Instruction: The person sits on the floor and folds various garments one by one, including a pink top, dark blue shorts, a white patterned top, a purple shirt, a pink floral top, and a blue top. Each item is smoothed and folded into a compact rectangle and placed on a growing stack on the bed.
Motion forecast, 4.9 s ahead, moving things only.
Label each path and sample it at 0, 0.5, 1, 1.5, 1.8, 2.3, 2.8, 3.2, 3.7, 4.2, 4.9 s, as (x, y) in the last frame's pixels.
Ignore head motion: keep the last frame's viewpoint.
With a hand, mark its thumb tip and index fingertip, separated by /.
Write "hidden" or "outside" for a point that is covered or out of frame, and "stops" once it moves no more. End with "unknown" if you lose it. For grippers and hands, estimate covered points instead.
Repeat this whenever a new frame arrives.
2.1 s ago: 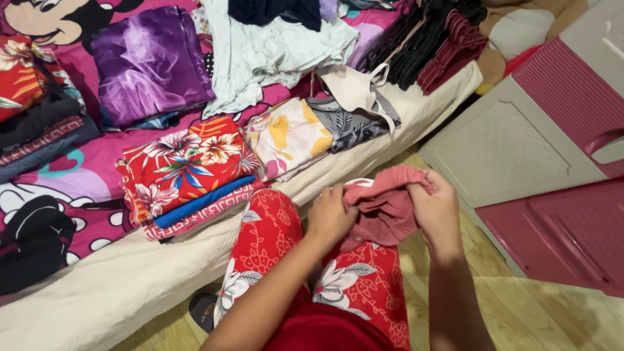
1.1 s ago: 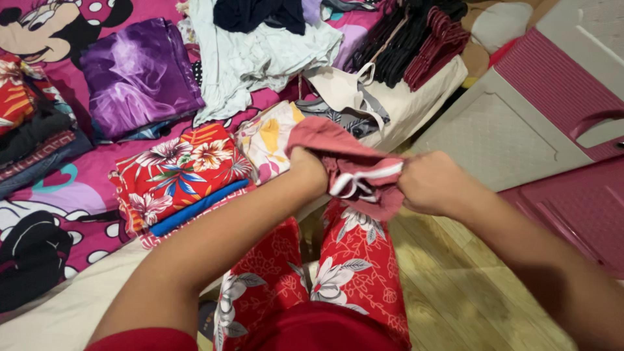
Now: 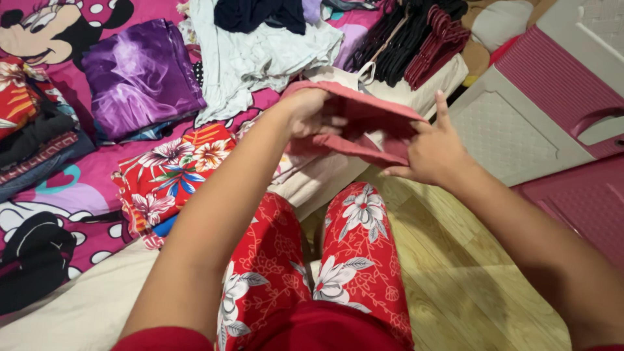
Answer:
pink shorts with white trim: (359, 122) (383, 151) (362, 133) (375, 143) (390, 132) (386, 144) (394, 167) (376, 172) (391, 164) (369, 218) (376, 201)
left hand: (341, 96)/(355, 100) (333, 155)/(321, 134) (299, 100)/(286, 89) (314, 107)/(328, 103) (304, 101)/(305, 97) (331, 122)/(346, 112) (382, 153)/(402, 142) (383, 145)/(389, 131) (352, 190)/(364, 171) (330, 239)/(345, 225) (348, 201)/(330, 180)
right hand: (393, 177)/(416, 146) (430, 147)/(431, 134) (465, 138)/(477, 133) (447, 135)/(448, 116) (459, 114)/(486, 120) (464, 124)/(454, 110) (422, 138)/(426, 139) (408, 177)/(407, 173) (431, 192)/(433, 178) (414, 246)/(404, 240) (382, 208)/(397, 181)

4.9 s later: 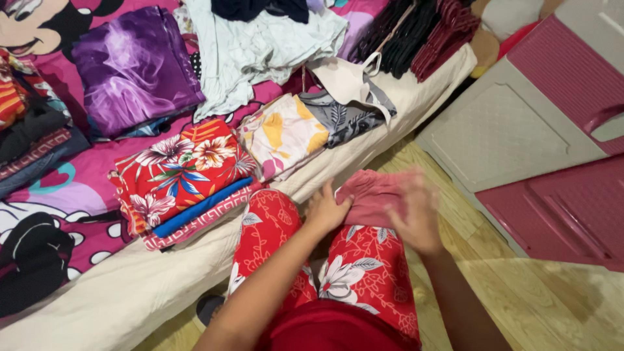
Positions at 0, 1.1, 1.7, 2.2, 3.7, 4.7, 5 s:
pink shorts with white trim: (378, 198) (318, 104) (268, 84) (235, 62) (193, 50) (186, 57) (186, 57)
dark navy shorts: (259, 9) (259, 9) (259, 9) (259, 9) outside (348, 148) (349, 183)
white patterned top: (261, 51) (260, 40) (253, 25) stops
folded purple satin garment: (137, 68) (137, 68) (137, 68) (164, 78) (105, 72) stops
left hand: (349, 198)/(330, 176) (250, 102)/(222, 89) (210, 46)/(205, 35) (154, 90)/(128, 89) (235, 97)/(214, 78) (347, 146)/(353, 138) (327, 166)/(304, 143)
right hand: (385, 206)/(400, 179) (354, 113)/(341, 124) (304, 95)/(294, 108) (278, 74)/(268, 85) (303, 30)/(303, 30) (390, 149)/(361, 145) (371, 161)/(362, 144)

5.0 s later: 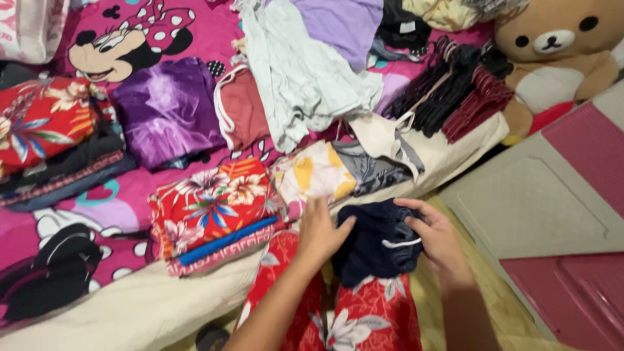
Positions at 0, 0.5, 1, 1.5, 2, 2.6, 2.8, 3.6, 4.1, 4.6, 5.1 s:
dark navy shorts: (378, 240) (373, 249) (405, 245) (424, 278) (431, 255) (411, 272) (414, 273) (420, 253) (396, 239) (371, 229) (362, 195)
left hand: (358, 219)/(338, 193) (344, 213)/(374, 212) (361, 207)/(351, 185) (417, 252)/(408, 226) (411, 218)/(418, 207) (381, 310)/(387, 264) (390, 276)/(401, 252) (375, 258)/(391, 253) (364, 237)/(362, 219) (298, 149)/(288, 136) (259, 120)/(246, 133)
right hand: (403, 220)/(395, 202) (451, 225)/(427, 214) (487, 234)/(477, 231) (438, 237)/(438, 222) (458, 230)/(477, 218) (432, 314)/(440, 300) (442, 309)/(450, 296) (466, 289)/(433, 272) (429, 253)/(441, 233) (384, 241)/(386, 223) (396, 183)/(378, 191)

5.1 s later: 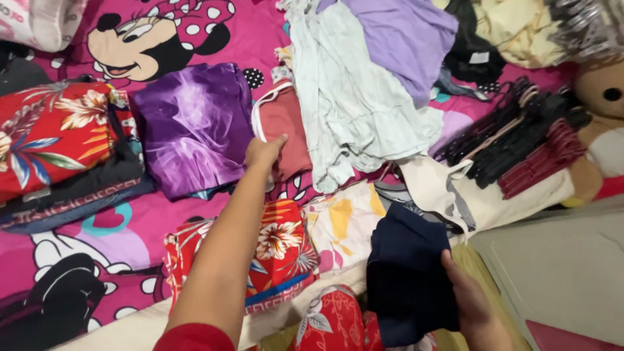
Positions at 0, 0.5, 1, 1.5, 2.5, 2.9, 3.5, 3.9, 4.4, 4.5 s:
pink shorts with white trim: (283, 129) (264, 87) (271, 87) (257, 87) stops
dark navy shorts: (409, 275) (367, 217) (275, 156) stops
white patterned top: (353, 102) (353, 102) (353, 102) (367, 106) (398, 267) (417, 312) outside outside outside outside
left hand: (286, 139)/(269, 149) (254, 100)/(248, 87) (258, 99)/(245, 97) (357, 170)/(341, 132) (382, 220)/(382, 210) outside outside outside/(450, 332) outside/(467, 315) outside/(474, 328)
right hand: (445, 253)/(418, 253) (393, 198)/(375, 210) (358, 131)/(370, 114) (386, 127)/(393, 133) outside (499, 343)/(505, 298) outside/(509, 341) outside (424, 347)/(434, 333) (413, 327)/(422, 313)

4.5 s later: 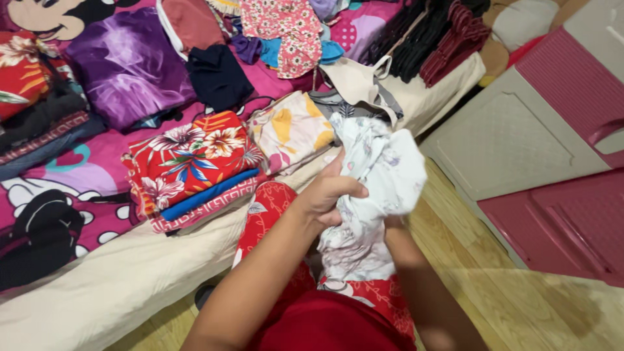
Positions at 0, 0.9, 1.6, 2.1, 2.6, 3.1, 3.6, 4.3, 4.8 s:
white patterned top: (372, 190) (342, 187) (338, 185) (326, 184) (341, 184) (351, 191) (363, 182) (374, 183) (380, 184)
left hand: (359, 192)/(375, 137) (358, 187)/(352, 147) (378, 182)/(375, 158) (342, 175)/(365, 147) (326, 143)/(335, 137) (323, 178)/(319, 176) (303, 134)/(292, 123) (337, 142)/(332, 140) (320, 127)/(318, 118)
right hand: (351, 178)/(357, 169) (386, 170)/(384, 162) (406, 149)/(397, 141) (337, 179)/(339, 155) (373, 161)/(367, 155) (459, 152)/(428, 154) (499, 146)/(476, 134) (465, 186)/(465, 164) (514, 172)/(510, 162)

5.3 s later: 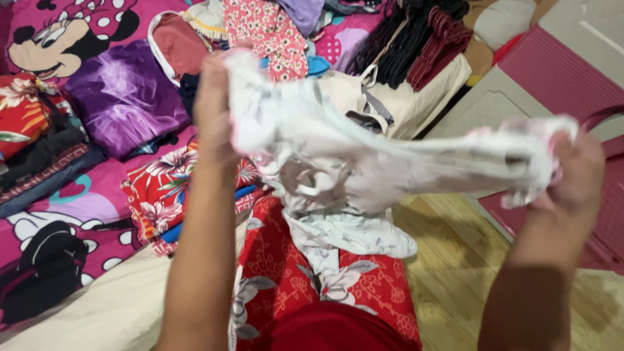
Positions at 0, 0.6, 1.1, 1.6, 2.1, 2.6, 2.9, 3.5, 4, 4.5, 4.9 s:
white patterned top: (356, 161) (336, 191) (337, 179) (401, 140) (438, 110) (489, 165) (415, 177) (435, 72) (423, 151) (383, 225) (382, 205)
left hand: (243, 79)/(255, 81) (326, 149)/(340, 155) (299, 118)/(325, 128) (304, 49)/(309, 44) (321, 37)/(328, 20) (390, 163)/(419, 160) (434, 129)/(451, 113) (385, 42)/(354, 27) (368, 107)/(360, 95) (334, 287)/(342, 272) (352, 206)/(354, 204)
right hand: (563, 134)/(534, 137) (392, 175)/(380, 172) (413, 140)/(412, 129) (553, 81)/(569, 49) (620, 86)/(618, 57) (596, 105)/(589, 107) (462, 126)/(458, 127) (550, 63)/(582, 44) (500, 130)/(506, 114) (474, 268)/(461, 264) (431, 213)/(420, 202)

